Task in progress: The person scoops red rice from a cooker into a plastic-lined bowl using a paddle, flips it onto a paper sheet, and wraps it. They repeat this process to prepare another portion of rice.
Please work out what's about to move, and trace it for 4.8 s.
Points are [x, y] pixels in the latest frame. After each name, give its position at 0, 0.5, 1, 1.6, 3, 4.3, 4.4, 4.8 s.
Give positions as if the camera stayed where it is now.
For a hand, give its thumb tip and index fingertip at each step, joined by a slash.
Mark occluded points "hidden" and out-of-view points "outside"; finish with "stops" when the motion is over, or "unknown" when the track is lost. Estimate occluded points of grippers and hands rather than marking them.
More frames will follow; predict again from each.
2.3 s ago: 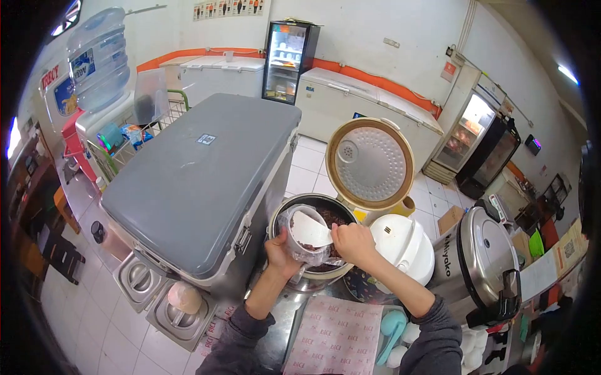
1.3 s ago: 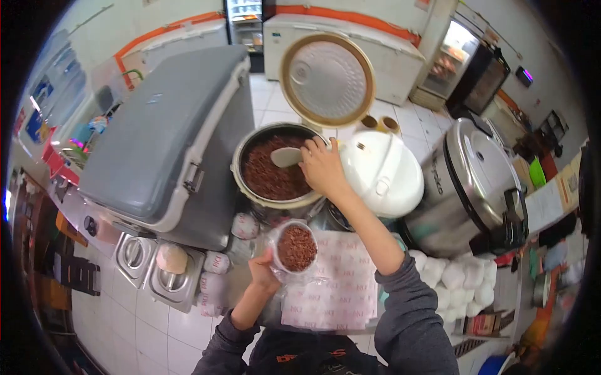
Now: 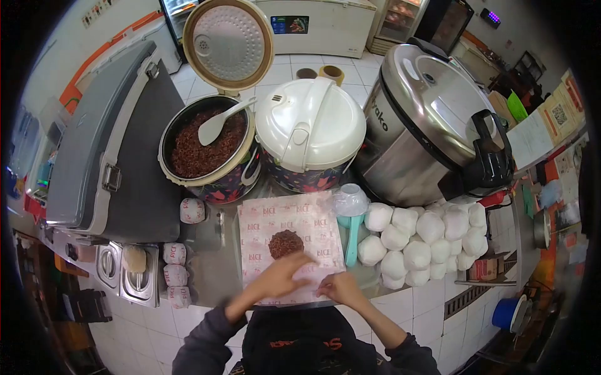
RICE-printed paper sheet: [289, 251] [285, 262] [286, 275] [282, 276] [282, 277] [280, 276] [279, 276] [280, 269]
left hand: [311, 284]/[315, 263] [249, 299]/[250, 299] [253, 264]/[249, 254] [296, 273]/[286, 249] [275, 278]/[278, 264] [277, 274]/[280, 264] [274, 277]/[276, 267] [261, 275]/[263, 269]
right hand: [320, 291]/[321, 290] [321, 293]/[322, 291] [314, 241]/[315, 239] [289, 223]/[289, 213] [294, 270]/[292, 263] [291, 273]/[289, 266] [293, 276]/[291, 267] [311, 274]/[308, 270]

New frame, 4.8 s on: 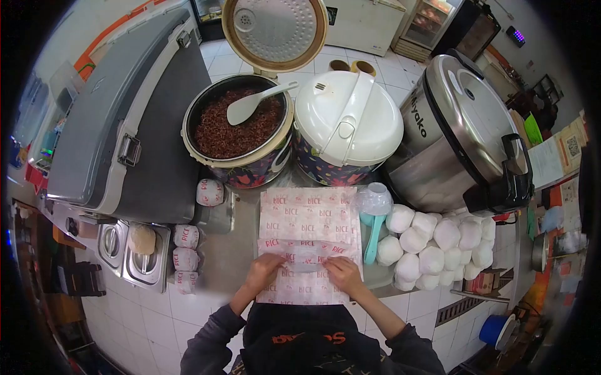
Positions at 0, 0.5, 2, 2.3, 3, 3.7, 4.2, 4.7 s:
white rice paddle: [252, 103] [252, 103] [252, 103] [252, 103] [247, 107] [261, 92] [276, 104] [267, 120]
plastic-lined bowl: [375, 198] [375, 198] [375, 198] [375, 198] [379, 198] [383, 198] [237, 217] [230, 200]
RICE-printed paper sheet: [304, 262] [304, 256] [235, 245] [210, 222] [210, 213] [202, 216] stops
left hand: [279, 266]/[282, 261] [281, 245]/[278, 236] [242, 250]/[239, 239] [214, 220]/[196, 221] [217, 225]/[200, 205] [380, 221]/[394, 188] [206, 221]/[227, 205] [204, 211]/[220, 188]
right hand: [330, 269]/[327, 265] [326, 244]/[326, 236] [238, 252]/[235, 231] [233, 243]/[222, 222] [248, 98]/[241, 91] [261, 74]/[264, 78] [268, 85]/[268, 86] [256, 119]/[251, 122]

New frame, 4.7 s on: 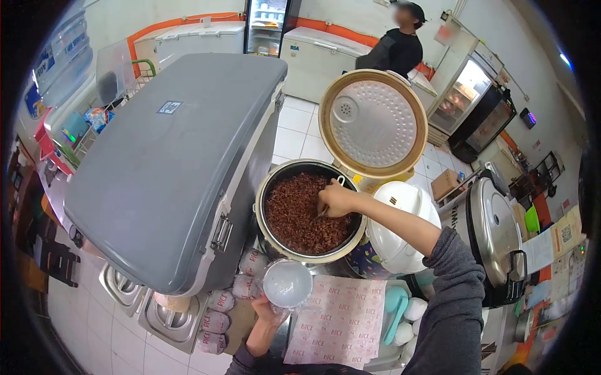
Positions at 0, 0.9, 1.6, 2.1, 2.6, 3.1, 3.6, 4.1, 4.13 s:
white rice paddle: [325, 208] [329, 171] [329, 198] [327, 190] [320, 201] [323, 209] [327, 190] [328, 201] [330, 199]
plastic-lined bowl: [287, 284] [304, 214] [323, 210] [294, 218] [285, 223] [283, 223] [316, 214] [315, 222] [315, 220]
round portion of red rice: hidden [319, 195] [323, 206] [299, 212] [290, 217] [288, 217] [324, 205] [318, 215] [319, 214]
left hand: [267, 294]/[281, 271] [276, 206]/[295, 192] [293, 196]/[316, 187] [255, 210]/[284, 197] [243, 217]/[275, 202] [241, 217]/[271, 204] [286, 205]/[305, 196] [281, 209]/[303, 200] [281, 209]/[302, 200]
right hand: [329, 214]/[322, 214] [337, 161]/[333, 163] [353, 232]/[346, 215] [341, 189]/[340, 186] [331, 198]/[332, 194] [328, 209]/[323, 203] [353, 217]/[352, 204] [353, 232]/[347, 213] [354, 227]/[349, 210]

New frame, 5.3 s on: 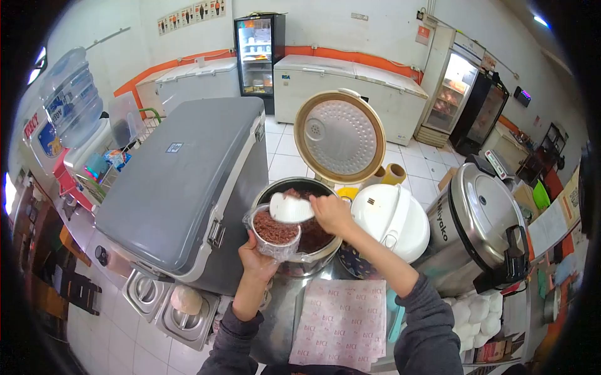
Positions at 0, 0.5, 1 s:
white rice paddle: [297, 209] [316, 221] [316, 221]
plastic-lined bowl: [276, 232] [336, 314] [339, 283]
round portion of red rice: [275, 227] [321, 281] [362, 324]
left hand: [249, 227]/[268, 217] [338, 329]/[337, 302] [339, 302]/[344, 274]
right hand: [310, 198]/[320, 211] [351, 246]/[348, 231] [358, 370]/[355, 362]

